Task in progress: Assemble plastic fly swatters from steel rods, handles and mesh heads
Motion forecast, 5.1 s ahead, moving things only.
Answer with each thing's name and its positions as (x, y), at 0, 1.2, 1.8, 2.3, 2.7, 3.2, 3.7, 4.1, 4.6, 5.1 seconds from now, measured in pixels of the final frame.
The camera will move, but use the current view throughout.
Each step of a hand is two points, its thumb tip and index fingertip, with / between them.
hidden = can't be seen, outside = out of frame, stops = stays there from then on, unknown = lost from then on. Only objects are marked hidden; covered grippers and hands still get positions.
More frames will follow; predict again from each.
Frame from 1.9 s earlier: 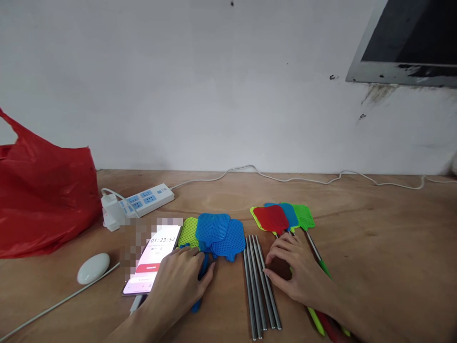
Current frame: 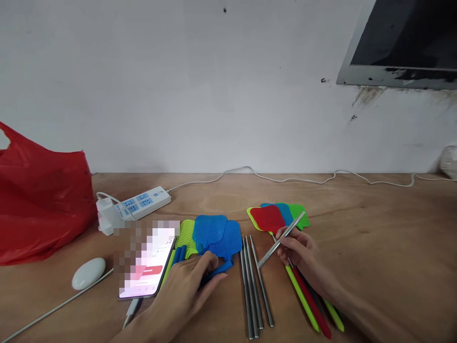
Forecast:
steel rod: (281, 239) (266, 255) (265, 254) (266, 257) (296, 243) (286, 246) stops
blue plastic handle: (208, 278) (213, 283) (220, 280) (223, 284) (304, 294) (317, 303) stops
blue mesh swatter head: (209, 231) (209, 231) (209, 231) (209, 231) (209, 231) (212, 235) (216, 239) (227, 243) (227, 242) (230, 238)
left hand: (223, 271)/(217, 274) (228, 280)/(226, 281) (224, 282)/(221, 289) (229, 289)/(225, 294) (218, 265)/(222, 253) (214, 259)/(213, 243) (214, 259)/(210, 229) (212, 260)/(216, 239) (211, 258)/(214, 260) (207, 245)/(207, 255)
right hand: (278, 236)/(277, 240) (268, 254)/(266, 256) (272, 247)/(264, 252) (269, 253)/(260, 259) (292, 222)/(288, 237) (281, 229)/(278, 247) (279, 232)/(273, 252) stops

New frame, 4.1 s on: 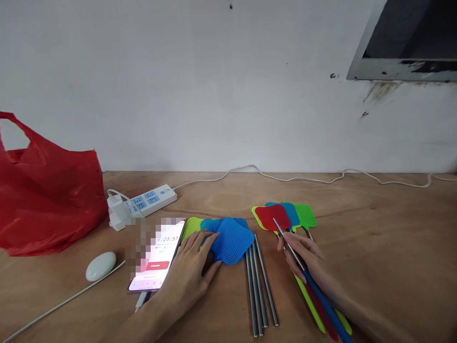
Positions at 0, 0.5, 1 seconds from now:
left hand: (217, 257)/(221, 237) (216, 255)/(219, 257) (213, 243)/(212, 252)

